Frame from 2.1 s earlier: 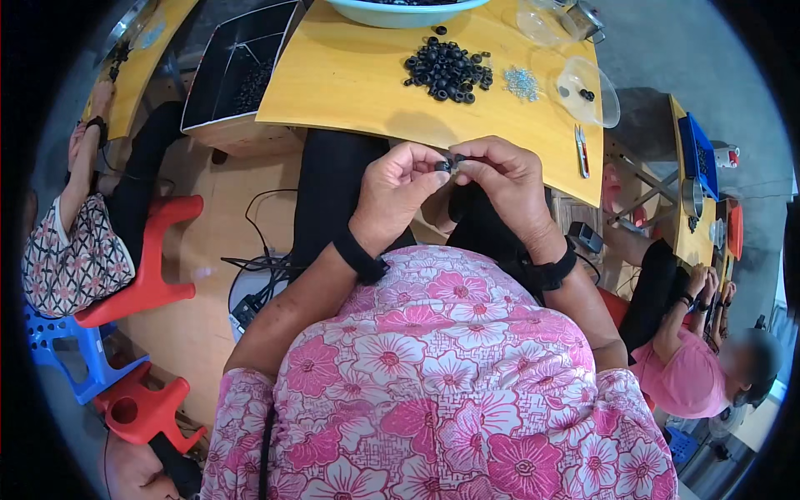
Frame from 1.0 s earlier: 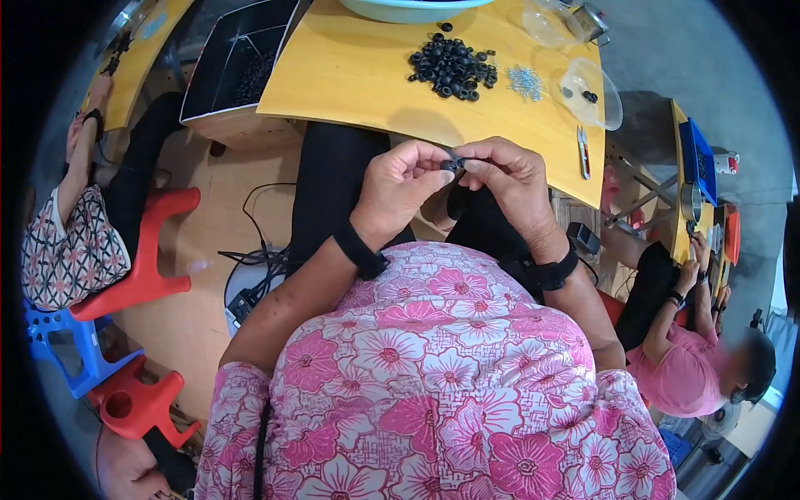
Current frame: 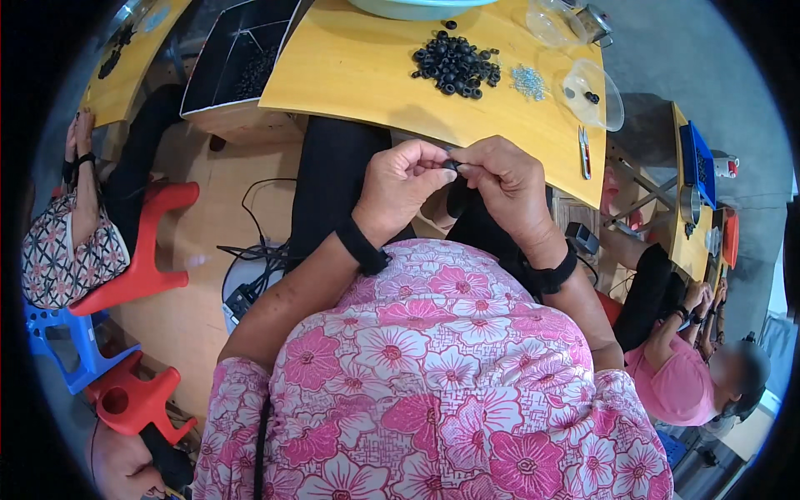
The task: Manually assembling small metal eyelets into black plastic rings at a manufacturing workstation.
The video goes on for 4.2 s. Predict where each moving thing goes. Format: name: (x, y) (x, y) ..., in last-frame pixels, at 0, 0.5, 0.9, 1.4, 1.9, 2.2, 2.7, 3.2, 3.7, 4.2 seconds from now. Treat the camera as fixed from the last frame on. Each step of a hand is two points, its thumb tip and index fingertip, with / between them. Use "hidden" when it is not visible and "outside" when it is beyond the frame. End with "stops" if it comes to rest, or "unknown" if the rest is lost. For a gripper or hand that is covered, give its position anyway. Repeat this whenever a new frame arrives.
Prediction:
left hand: (450, 174)/(448, 163) (446, 175)/(447, 166) (443, 176)/(446, 168) (444, 170)/(448, 161) (444, 171)/(445, 162) (444, 174)/(447, 163) (444, 177)/(448, 164) (442, 183)/(449, 168) (448, 183)/(458, 158) (462, 194)/(466, 151)
right hand: (468, 168)/(459, 155) (466, 165)/(453, 160) (462, 165)/(450, 159) (464, 156)/(449, 151) (462, 159)/(448, 155) (462, 159)/(446, 156) (466, 160)/(451, 158) (473, 166)/(454, 182) (464, 167)/(451, 174) (460, 183)/(459, 166)

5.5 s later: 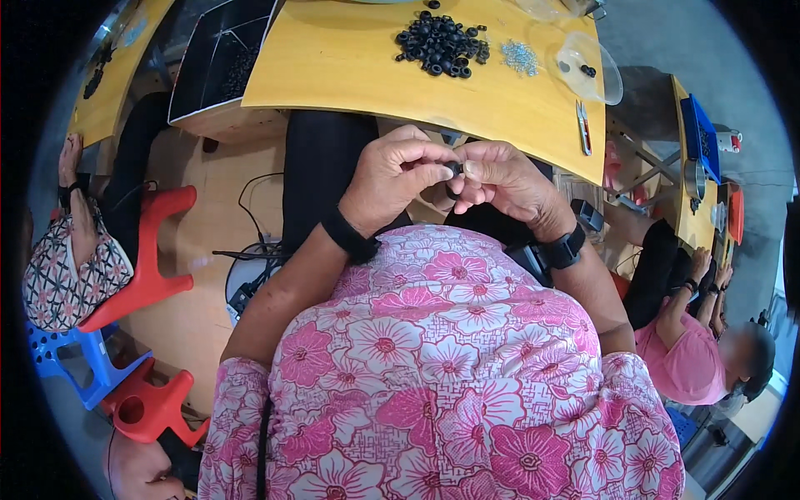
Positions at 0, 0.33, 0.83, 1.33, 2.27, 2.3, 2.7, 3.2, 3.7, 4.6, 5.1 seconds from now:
black plastic ring: (452, 169) (454, 164) (450, 160) (450, 153) (457, 167) (457, 167) (454, 168) (456, 161) stops
left hand: (440, 173)/(451, 161) (442, 174)/(455, 150) (460, 182)/(458, 136) (461, 176)/(461, 132) (445, 173)/(455, 158) (444, 174)/(454, 160) (441, 173)/(451, 161) (452, 179)/(457, 139) (463, 182)/(464, 141) (460, 175)/(462, 139) (452, 173)/(460, 144)
right hand: (468, 162)/(453, 175) (464, 163)/(452, 168) (456, 173)/(452, 163) (457, 167)/(449, 150) (473, 153)/(462, 177) (473, 154)/(463, 177) (468, 156)/(457, 177) (462, 163)/(453, 166) (455, 173)/(450, 163) (454, 167)/(444, 153) (460, 159)/(450, 160)

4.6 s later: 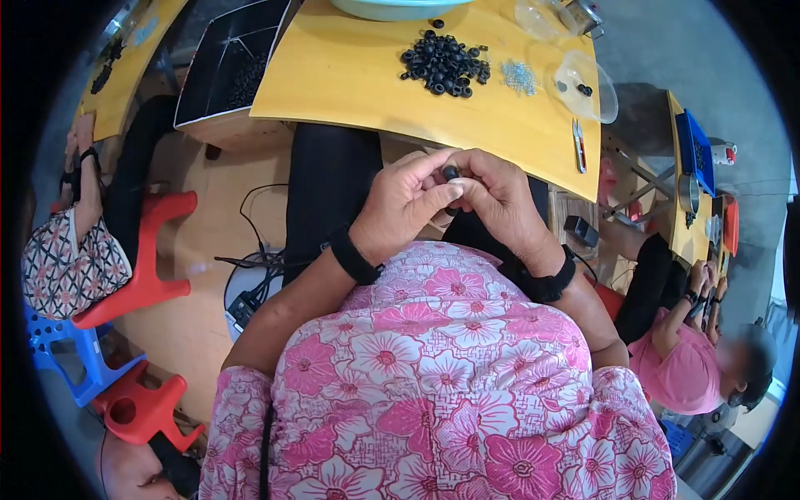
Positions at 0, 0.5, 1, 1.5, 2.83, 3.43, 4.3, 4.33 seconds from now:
black plastic ring: (450, 172) (454, 172) (457, 191) (452, 188) (549, 124) (591, 100) stops
left hand: (459, 190)/(462, 155) (452, 187)/(460, 159) (449, 199)/(455, 185) (444, 196)/(450, 176) (442, 204)/(461, 174) (446, 194)/(457, 175) (445, 183)/(453, 161) (443, 180)/(451, 158)
right hand: (454, 182)/(445, 168) (460, 174)/(450, 175) (473, 180)/(461, 203) (463, 182)/(454, 200) (547, 130)/(543, 126) (544, 100)/(548, 90) (467, 119)/(467, 111) (467, 123)/(465, 115)

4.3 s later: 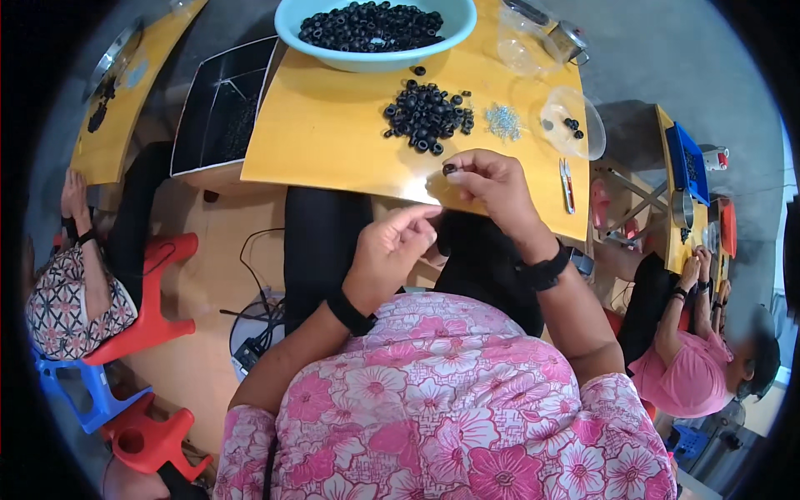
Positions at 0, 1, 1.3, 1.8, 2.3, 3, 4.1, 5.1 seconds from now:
black plastic ring: (450, 169) (426, 228) (433, 233) (434, 231) (430, 228) (428, 219) hidden (431, 225)
small silver metal eyelet: hidden hidden hidden hidden (508, 157) (436, 209) hidden hidden
left hand: (432, 239)/(439, 216) (421, 219)/(430, 232) (428, 223)/(433, 240) (428, 221)/(434, 235) (426, 221)/(432, 227) (420, 211)/(428, 215) (430, 219)/(434, 224) (421, 229)/(431, 218)
right hand: (454, 176)/(453, 167) (469, 208)/(470, 197) (509, 153)/(513, 150) (516, 151)/(511, 153) (514, 162)/(513, 158) (458, 218)/(455, 210) (450, 231)/(445, 221) (445, 230)/(433, 214)

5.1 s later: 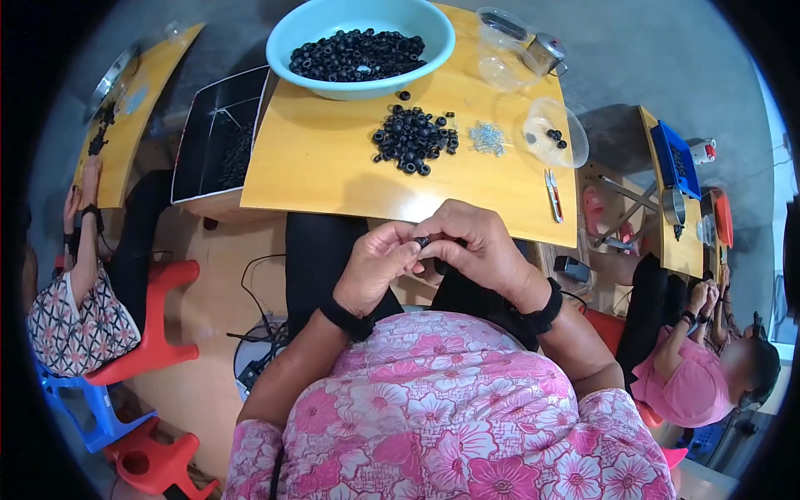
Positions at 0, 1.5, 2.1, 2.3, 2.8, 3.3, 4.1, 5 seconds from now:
black plastic ring: (421, 242) (429, 240) (431, 252) stops
left hand: (413, 247)/(422, 236) (427, 247)/(429, 239) (428, 258)/(431, 244) (428, 259)/(430, 244) (428, 257)/(430, 245) (428, 256)/(430, 245) (427, 255)/(428, 249) (430, 260)/(430, 253)
right hand: (435, 247)/(422, 231) (466, 186)/(458, 179) (453, 244)/(443, 233) (451, 244)/(441, 234) (450, 245)/(441, 237) (451, 246)/(442, 238) (446, 248)/(437, 241) (448, 245)/(436, 242)

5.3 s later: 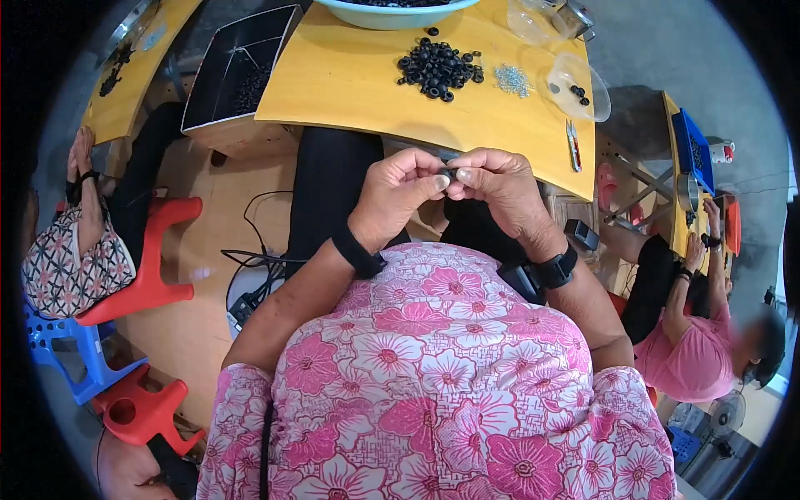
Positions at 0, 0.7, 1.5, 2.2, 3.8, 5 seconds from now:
black plastic ring: (446, 174) (454, 184) (454, 190) (456, 178) (454, 179) (458, 197)
left hand: (443, 180)/(445, 174) (450, 190)/(452, 178) (444, 196)/(451, 182) (459, 199)/(461, 162) (463, 200)/(462, 166) (447, 197)/(459, 187)
right hand: (461, 170)/(450, 167) (467, 179)/(445, 156) (469, 180)/(450, 191) (459, 189)/(453, 178) (458, 191)/(452, 177) (471, 188)/(456, 197)

